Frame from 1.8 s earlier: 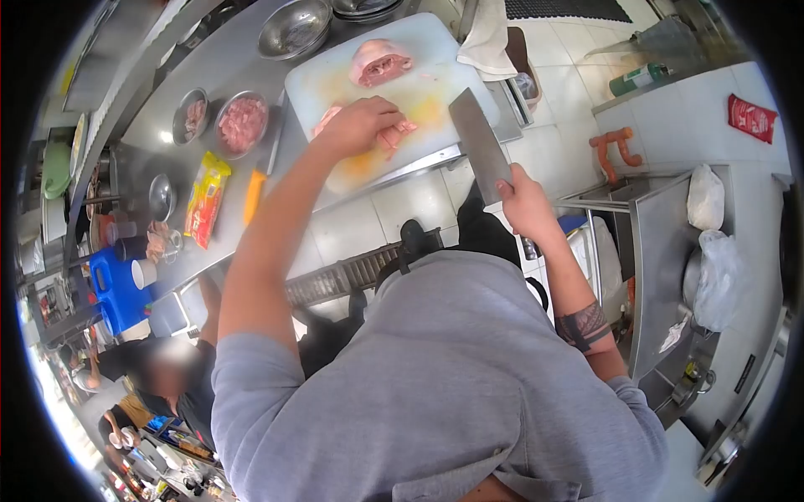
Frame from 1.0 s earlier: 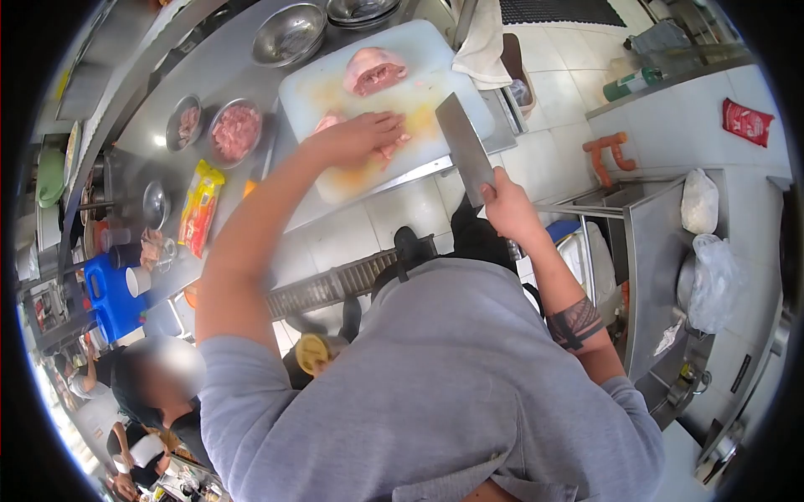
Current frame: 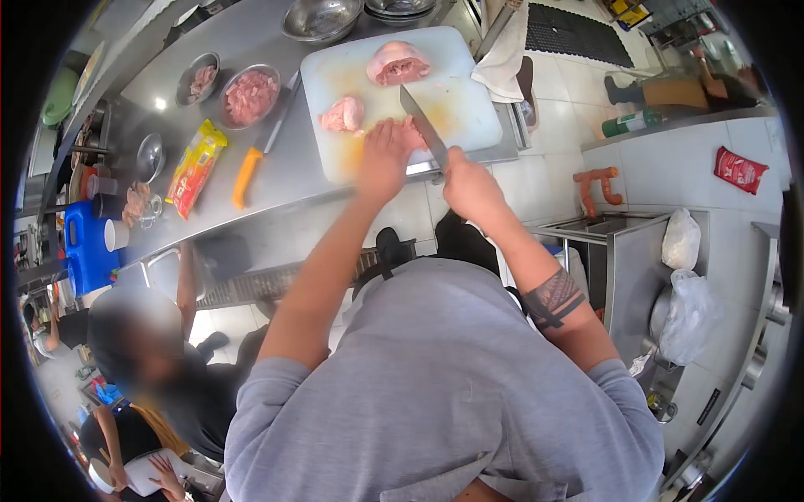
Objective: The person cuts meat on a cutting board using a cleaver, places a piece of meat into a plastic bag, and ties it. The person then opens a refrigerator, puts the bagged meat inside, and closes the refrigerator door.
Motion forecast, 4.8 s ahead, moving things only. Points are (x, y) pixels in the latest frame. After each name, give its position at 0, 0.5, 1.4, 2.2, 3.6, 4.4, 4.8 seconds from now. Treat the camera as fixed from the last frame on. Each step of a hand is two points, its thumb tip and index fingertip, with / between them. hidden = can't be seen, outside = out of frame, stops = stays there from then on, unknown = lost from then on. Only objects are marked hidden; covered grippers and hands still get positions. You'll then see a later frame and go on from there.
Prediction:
steel cleaver: (427, 131) (430, 104) (413, 124) (394, 142) (284, 107) (468, 145) (325, 108)
small pink meat slices: (410, 136) (407, 135) (401, 138) (401, 138) (262, 65) hidden hidden
left hand: (407, 146)/(398, 118) (396, 148)/(395, 130) (389, 146)/(386, 135) (370, 142)/(368, 136) (254, 45)/(250, 37) (432, 114)/(435, 102) (277, 77)/(283, 67)
right hand: (456, 177)/(456, 165) (449, 158)/(460, 150) (443, 164)/(447, 149) (422, 186)/(427, 170) (285, 107)/(296, 112) (475, 167)/(475, 173) (341, 121)/(342, 131)

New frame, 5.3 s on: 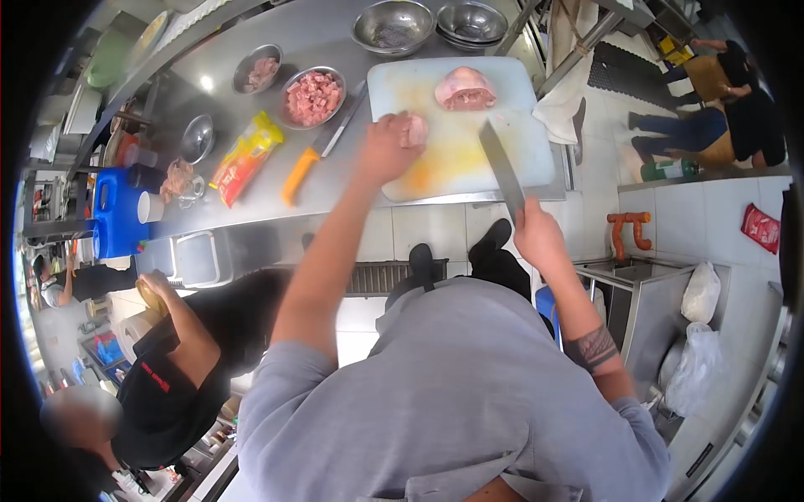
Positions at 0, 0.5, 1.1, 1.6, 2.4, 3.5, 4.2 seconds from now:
steel cleaver: (504, 172) (506, 177) (510, 182) (510, 180) (509, 179) (464, 149) (449, 135)
raw meat chunk with pale skin: (411, 129) (438, 150) (446, 149) (417, 146) (432, 151) stops
left hand: (418, 143)/(406, 112) (443, 165)/(444, 131) (442, 169)/(448, 141) (401, 133)/(395, 133) (433, 159)/(423, 136) (419, 135)/(425, 149) (425, 144)/(422, 138)
right hand: (521, 209)/(529, 203) (518, 221)/(526, 216) (519, 221)/(528, 220) (520, 219)/(528, 217) (520, 217)/(528, 215) (483, 187)/(492, 185) (471, 181)/(481, 179)

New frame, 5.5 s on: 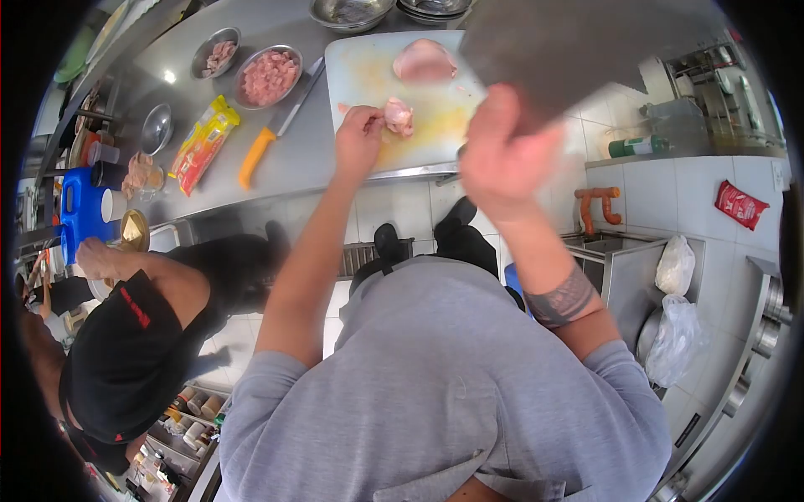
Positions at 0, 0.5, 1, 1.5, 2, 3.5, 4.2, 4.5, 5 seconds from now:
steel cleaver: (559, 56) (399, 116) (438, 117) (449, 125) (601, 88) (428, 140) (427, 149) (452, 145) (403, 118)
raw meat chunk with pale skin: (398, 117) (380, 134) (393, 126) (394, 120) (394, 121) (388, 131) (393, 130) (384, 128) (382, 130)
left hand: (380, 117)/(379, 112) (371, 130)/(355, 123) (398, 127)/(375, 105) (391, 146)/(401, 130) (360, 129)/(359, 121) (383, 132)/(379, 117) (388, 140)/(386, 113) (383, 130)/(377, 110) (370, 141)/(372, 123)
right hand: (491, 85)/(490, 88) (423, 153)/(430, 142) (457, 151)/(466, 151) (466, 165)/(474, 165) (545, 114)/(533, 130) (443, 160)/(444, 167) (458, 188)/(464, 182) (475, 180)/(484, 180) (432, 161)/(441, 158)

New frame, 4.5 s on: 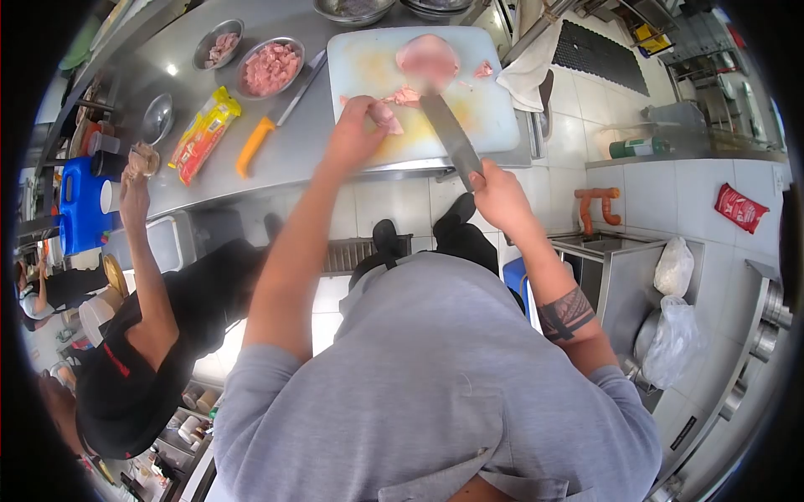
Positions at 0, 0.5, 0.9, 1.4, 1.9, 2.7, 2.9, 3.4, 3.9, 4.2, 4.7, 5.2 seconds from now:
steel cleaver: (452, 138) (404, 110) (435, 56) (400, 116) (420, 62) (417, 145) (411, 133) (419, 123) (410, 127) (471, 125) (392, 122) (386, 145)
raw meat chunk with pale skin: (384, 118) (383, 119) (376, 124) (380, 128) (389, 118) (391, 124) (392, 128) (393, 120) (379, 132) (382, 125) (369, 129) (363, 136)
left hand: (383, 122)/(378, 102) (370, 133)/(373, 115) (340, 136)/(338, 127) (370, 134)/(370, 120) (360, 132)/(357, 129) (391, 132)/(389, 120) (394, 129)/(391, 113) (386, 134)/(377, 113) (368, 133)/(366, 113) (378, 129)/(376, 123) (357, 138)/(357, 136) (354, 141)/(353, 138)
right hand: (475, 173)/(484, 173) (432, 153)/(441, 150) (435, 100)/(447, 93) (432, 149)/(438, 143) (434, 122)/(445, 114) (448, 195)/(453, 182) (440, 184)/(443, 173) (445, 163)/(455, 162) (433, 174)/(441, 168) (482, 166)/(491, 166) (427, 174)/(433, 167) (420, 189)/(424, 179)

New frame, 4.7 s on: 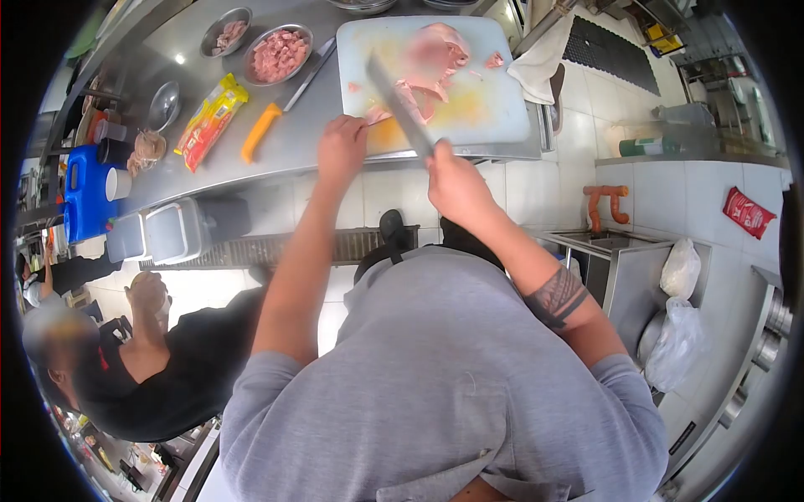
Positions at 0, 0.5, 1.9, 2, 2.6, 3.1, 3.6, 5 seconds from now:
steel cleaver: (401, 108) (394, 131) (474, 139) (461, 140) (450, 78) (464, 108) (460, 149) (414, 90)
raw meat chunk with pale skin: (377, 115) (371, 122) (410, 113) (399, 120) (383, 123) (381, 113) (369, 110) (382, 110)
left hand: (365, 124)/(365, 122) (362, 127)/(361, 124) (403, 112)/(404, 105) (392, 123)/(388, 118) (376, 127)/(374, 124) (383, 117)/(370, 113) (426, 107)/(432, 99) (371, 120)/(368, 116)
right hand: (435, 162)/(442, 154) (428, 177)/(432, 167) (489, 176)/(495, 181) (481, 175)/(489, 178) (476, 138)/(484, 136) (487, 151)/(497, 150) (469, 174)/(469, 179) (453, 153)/(459, 144)

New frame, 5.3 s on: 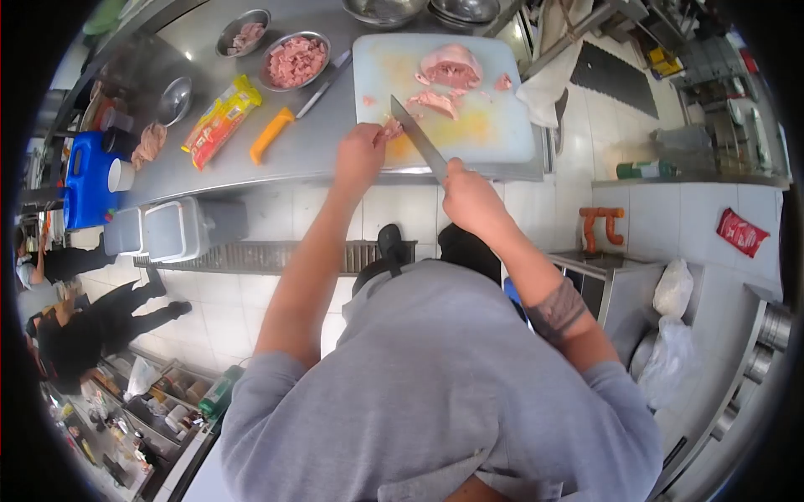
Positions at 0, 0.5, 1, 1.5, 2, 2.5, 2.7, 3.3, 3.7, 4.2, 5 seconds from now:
steel cleaver: (420, 138) (412, 138) (438, 162) (365, 95) (489, 169) (450, 144) (471, 91) (436, 135) (424, 141) (417, 131) (371, 94)
raw meat chunk with pale skin: (391, 129) (385, 134) (417, 120) (303, 46) hidden hidden hidden hidden hidden hidden hidden
strip of raw meat: (435, 103) (435, 103) (435, 103) (435, 103) (445, 106) (420, 129) (417, 129) (408, 127) (403, 133) (398, 136) (352, 53)
left hand: (383, 132)/(381, 128) (378, 149)/(376, 140) (428, 119)/(425, 100) (309, 24)/(299, 22) (428, 118)/(433, 102) (405, 140)/(402, 133) (404, 136)/(400, 130) (399, 139)/(397, 133) (391, 139)/(390, 137) (375, 134)/(369, 124) (357, 35)/(353, 24)
right hand: (447, 176)/(456, 169) (441, 175)/(448, 171) (440, 186)/(443, 193) (378, 118)/(381, 122) (500, 213)/(508, 207) (471, 177)/(479, 176) (491, 166)/(500, 153) (467, 176)/(470, 168) (455, 189)/(456, 174) (445, 173)/(449, 162) (367, 108)/(372, 121)

